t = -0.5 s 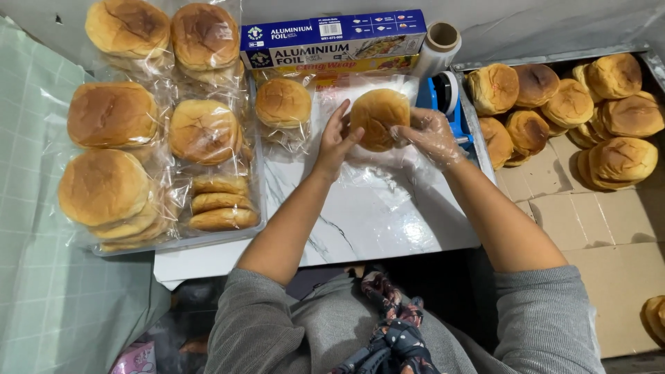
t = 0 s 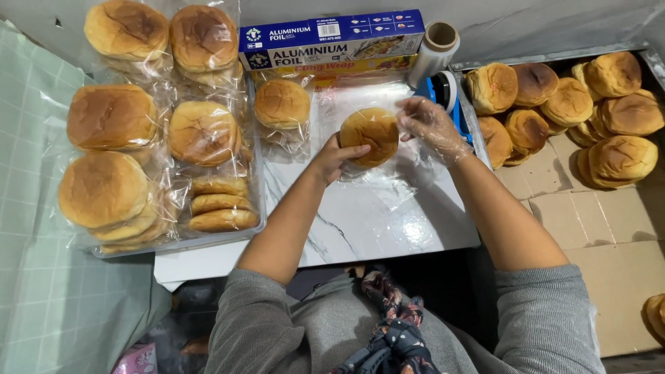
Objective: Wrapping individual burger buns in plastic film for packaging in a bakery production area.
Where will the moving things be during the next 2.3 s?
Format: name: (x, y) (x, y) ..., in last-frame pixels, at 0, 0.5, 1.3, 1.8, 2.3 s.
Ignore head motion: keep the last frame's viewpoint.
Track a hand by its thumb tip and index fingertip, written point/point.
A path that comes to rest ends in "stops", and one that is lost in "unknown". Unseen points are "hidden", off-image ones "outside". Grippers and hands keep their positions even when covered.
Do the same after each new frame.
burger buns in clear plastic bag: (369, 137) (376, 147) (382, 152) (382, 149) (356, 126)
left hand: (372, 151)/(369, 130) (373, 165)/(370, 143) (378, 169)/(382, 142) (377, 162)/(377, 135) (355, 131)/(345, 114)
right hand: (398, 123)/(398, 108) (402, 123)/(404, 120) (402, 116)/(408, 117) (415, 101)/(416, 110) (395, 130)/(395, 123)

